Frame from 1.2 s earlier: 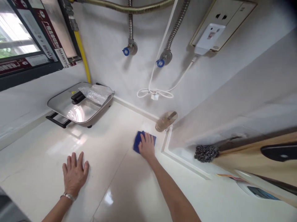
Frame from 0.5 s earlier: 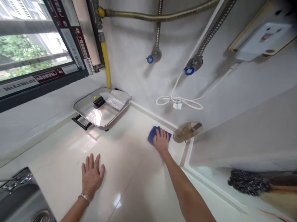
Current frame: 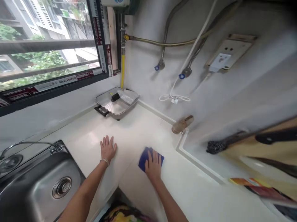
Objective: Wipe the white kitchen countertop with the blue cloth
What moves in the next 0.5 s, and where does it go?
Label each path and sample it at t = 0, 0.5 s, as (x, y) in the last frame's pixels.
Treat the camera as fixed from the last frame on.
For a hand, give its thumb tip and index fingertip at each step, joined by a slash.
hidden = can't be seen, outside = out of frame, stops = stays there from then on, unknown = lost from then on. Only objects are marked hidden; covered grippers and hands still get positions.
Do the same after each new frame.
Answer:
left hand: (115, 144)/(112, 138) (151, 156)/(152, 148)
right hand: (148, 160)/(149, 151) outside/(188, 215)

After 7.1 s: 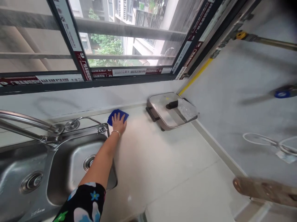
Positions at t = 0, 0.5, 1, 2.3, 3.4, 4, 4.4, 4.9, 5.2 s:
blue cloth: (118, 118) (119, 137) (134, 181) outside outside outside outside outside outside
left hand: (126, 121)/(125, 115) (129, 142)/(124, 131) (149, 189)/(142, 172) outside (204, 204)/(206, 190) (211, 207)/(205, 189) outside/(220, 211) outside/(214, 205) outside/(214, 205)

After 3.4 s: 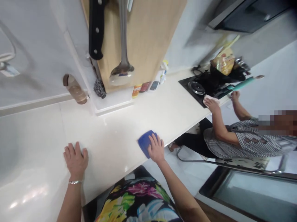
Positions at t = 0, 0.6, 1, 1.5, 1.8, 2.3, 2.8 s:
blue cloth: (149, 143) (164, 122) (162, 110) (151, 99) (151, 98) (147, 113) (145, 99)
left hand: (86, 149)/(79, 142) (87, 145)/(79, 142) (101, 142)/(91, 137) stops
right hand: (150, 146)/(150, 136) (165, 124)/(165, 117) (159, 110)/(163, 104) (147, 100)/(150, 94) (148, 99)/(150, 94) (145, 114)/(144, 107) (142, 99)/(145, 94)

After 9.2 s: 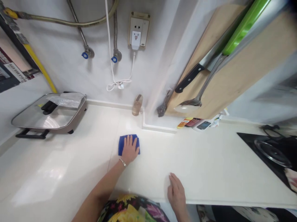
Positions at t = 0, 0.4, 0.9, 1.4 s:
blue cloth: (129, 145) (128, 134) (131, 122) (132, 121)
left hand: (138, 147)/(136, 138) (134, 135)/(135, 128) (137, 122)/(138, 118) (139, 123)/(140, 118)

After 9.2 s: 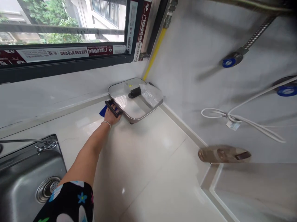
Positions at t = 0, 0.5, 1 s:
blue cloth: (108, 111) (80, 116) (70, 137)
left hand: (121, 114)/(120, 109) (94, 116)/(90, 109) (88, 135)/(80, 126)

